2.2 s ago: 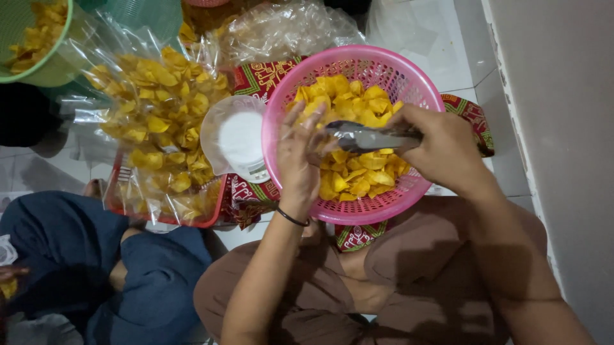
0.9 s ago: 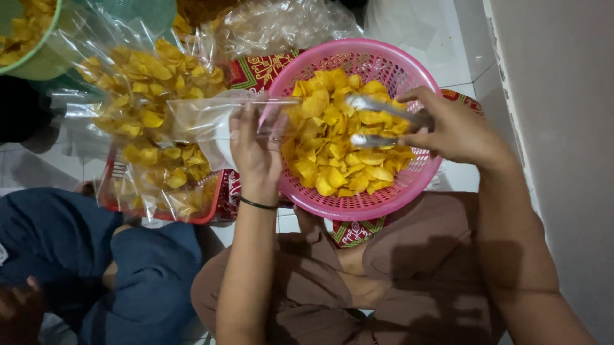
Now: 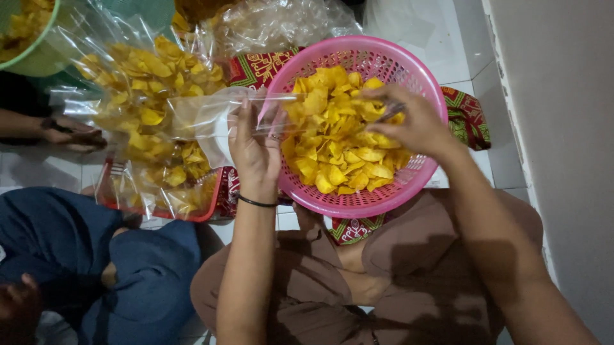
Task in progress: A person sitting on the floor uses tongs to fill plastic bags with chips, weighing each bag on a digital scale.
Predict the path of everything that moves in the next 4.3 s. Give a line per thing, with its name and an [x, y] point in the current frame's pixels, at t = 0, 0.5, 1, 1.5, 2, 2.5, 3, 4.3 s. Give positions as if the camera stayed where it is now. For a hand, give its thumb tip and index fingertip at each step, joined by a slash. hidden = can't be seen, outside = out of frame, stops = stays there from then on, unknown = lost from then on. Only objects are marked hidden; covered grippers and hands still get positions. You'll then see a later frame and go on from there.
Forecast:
metal tongs: [386, 113] [398, 95] [446, 91] [394, 122] [412, 105] [447, 110] [387, 147] [484, 115]
clear plastic bag: [232, 115] [242, 117] [262, 119] [288, 118] [311, 121] [309, 119] [307, 118] [388, 145]
left hand: [242, 103]/[244, 107] [256, 107]/[256, 102] [272, 109]/[270, 104] [304, 117]/[302, 103] [301, 122]/[307, 111] [293, 120]/[299, 100] [297, 117]/[306, 101] [373, 178]/[371, 146]
right hand: [368, 134]/[370, 96] [391, 109]/[391, 91] [427, 120]/[439, 79] [383, 144]/[375, 116] [395, 130]/[402, 90] [421, 125]/[442, 97] [386, 165]/[373, 152] [457, 160]/[477, 98]

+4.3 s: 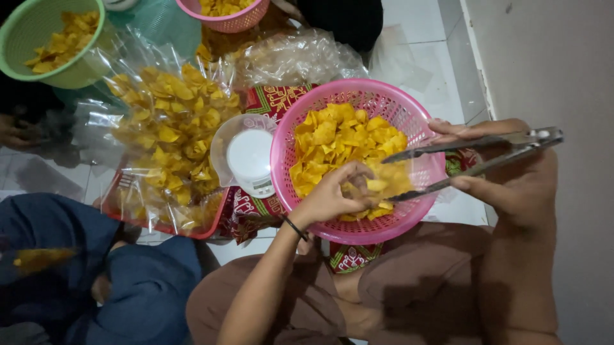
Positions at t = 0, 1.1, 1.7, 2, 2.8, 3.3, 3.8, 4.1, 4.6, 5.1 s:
metal tongs: [475, 156] [483, 105] [373, 156] [374, 152] [425, 119] [447, 113] [503, 125] [471, 141] [462, 140] [451, 141]
clear plastic bag: [389, 178] [319, 130] [284, 114] [286, 115] [300, 121] [317, 119] [344, 132] [342, 131] [346, 133] [336, 126]
yellow chip: hidden hidden hidden hidden hidden [371, 115] [403, 89] [385, 95] [384, 98] [369, 89]
left hand: [372, 207]/[372, 178] [337, 160]/[334, 143] [312, 146]/[309, 124] [314, 145]/[310, 126] [320, 145]/[311, 132] [331, 151]/[317, 137] [339, 158]/[320, 142] [340, 158]/[319, 141] [342, 159]/[321, 142] [332, 155]/[311, 138]
right hand: [451, 192]/[470, 141] [462, 113]/[505, 86] [359, 170]/[361, 138] [361, 166]/[360, 149] [409, 121]/[415, 112] [439, 109]/[444, 107] [495, 127]/[514, 117] [455, 138]/[473, 132] [445, 137]/[462, 129] [427, 142]/[451, 130]

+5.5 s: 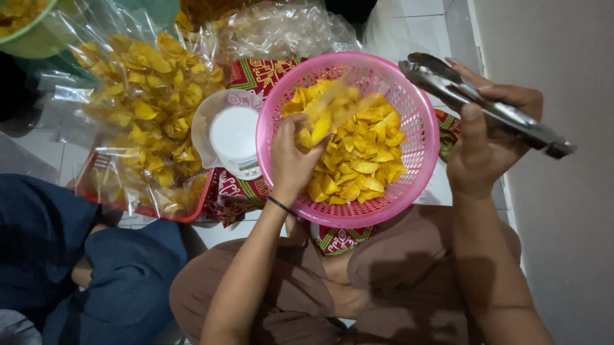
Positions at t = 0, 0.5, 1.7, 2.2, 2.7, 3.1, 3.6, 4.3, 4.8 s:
metal tongs: [485, 105] [389, 130] [396, 120] [403, 111] [421, 103] [385, 125] [430, 98] [451, 92] [538, 94]
clear plastic bag: [328, 107] [292, 103] [290, 98] [289, 102] [293, 101] [297, 100] [307, 98] [309, 98] [331, 113]
yellow chip: [319, 127] [295, 121] [293, 117] [293, 118] [295, 118] [297, 117] [303, 122] [303, 122] [315, 135]
yellow chip: hidden hidden hidden hidden hidden hidden hidden [380, 99] [429, 67]
left hand: [328, 141]/[305, 119] [316, 130]/[291, 111] [314, 125]/[293, 110] [313, 125]/[295, 113] [316, 128]/[296, 117] [319, 129]/[298, 115] [326, 131]/[305, 119] [319, 130]/[304, 119] [327, 143]/[309, 125]
right hand: [467, 106]/[493, 93] [372, 150]/[377, 116] [371, 139]/[384, 100] [377, 122]/[381, 105] [395, 116]/[410, 88] [369, 140]/[380, 106] [404, 101]/[416, 89] [426, 96]/[443, 84] [530, 94]/[557, 84]

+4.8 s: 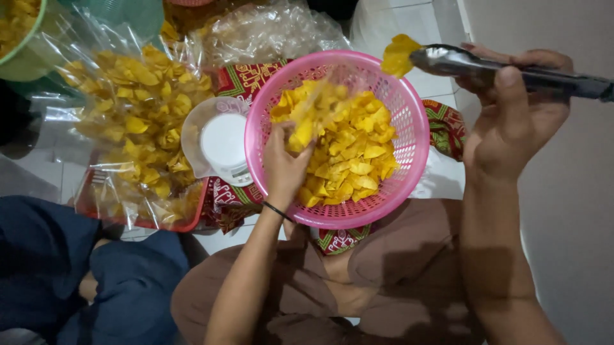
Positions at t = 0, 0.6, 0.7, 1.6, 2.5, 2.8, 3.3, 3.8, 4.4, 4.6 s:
metal tongs: [510, 73] [446, 99] [442, 101] [423, 94] [411, 88] [375, 125] [470, 80] [511, 82] [480, 109] [464, 113]
clear plastic bag: [315, 110] [327, 111] [327, 112] [286, 119] [280, 105] [287, 103] [312, 106] [317, 110] [325, 111] [325, 111]
yellow chip: [399, 56] [354, 85] [356, 76] hidden hidden hidden hidden hidden hidden hidden
yellow chip: hidden hidden hidden hidden hidden hidden [374, 97] [376, 88] [377, 72] [377, 65]
left hand: [314, 141]/[294, 125] [315, 146]/[299, 124] [316, 146]/[300, 123] [317, 151]/[295, 115] [298, 131]/[287, 117] [299, 130]/[289, 116] [315, 138]/[288, 117] [319, 140]/[287, 114] stops
right hand: [502, 74]/[529, 60] [413, 96]/[438, 93] [401, 100]/[428, 94] [378, 114]/[412, 71] [380, 101]/[386, 84] [365, 145]/[365, 113] [437, 94]/[456, 71] [487, 86]/[510, 67] [444, 107]/[480, 92] [433, 112]/[467, 100]

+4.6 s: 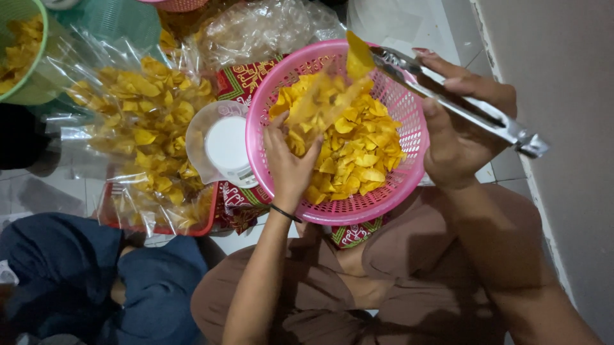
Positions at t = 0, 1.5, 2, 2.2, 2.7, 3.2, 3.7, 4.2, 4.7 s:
metal tongs: [457, 99] [459, 96] [454, 92] [454, 86] [466, 87] [407, 82] [348, 125] [359, 133] [359, 138]
clear plastic bag: [321, 105] [322, 110] [325, 116] [334, 123] [327, 116] [196, 114] [228, 125] stops
yellow chip: [359, 58] [334, 78] [346, 95] [345, 121] [318, 126] hidden hidden hidden hidden
left hand: [321, 135]/[285, 114] [320, 138]/[294, 117] [323, 141]/[301, 123] [320, 140]/[298, 123] [317, 144]/[298, 126] [218, 123]/[204, 114] [218, 127]/[186, 122] [268, 209]/[256, 201] [272, 208]/[248, 188]
right hand: [424, 101]/[458, 85] [421, 102]/[453, 82] [413, 99]/[439, 79] [421, 105]/[437, 81] [418, 99]/[448, 77] [386, 99]/[400, 69] [344, 149]/[343, 115] [351, 154]/[353, 126] [354, 157]/[352, 128]

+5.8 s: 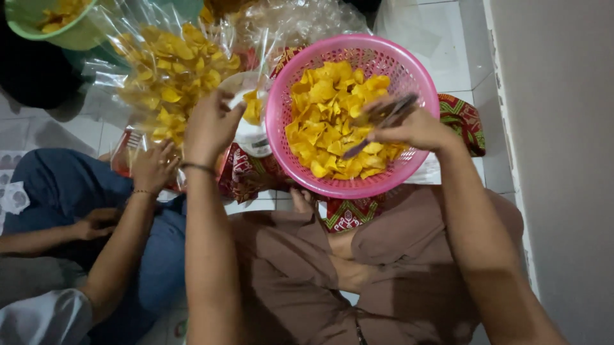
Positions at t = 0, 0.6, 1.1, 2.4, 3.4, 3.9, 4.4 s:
metal tongs: [384, 121] [337, 151] [358, 134] [415, 89] [393, 105] [403, 86] [494, 61]
clear plastic bag: [254, 94] [252, 80] [213, 53] [306, 86] [289, 98] [291, 99] [330, 100]
left hand: [243, 105]/[232, 100] [258, 102]/[239, 88] [227, 70]/[205, 60] [328, 112]/[307, 88] [313, 115]/[294, 100] [314, 116]/[296, 101] [327, 127]/[311, 109]
right hand: [366, 144]/[363, 116] [339, 167]/[335, 142] [347, 158]/[349, 133] [383, 108]/[390, 82] [369, 130]/[373, 96] [378, 106]/[384, 92] [464, 72]/[471, 53]

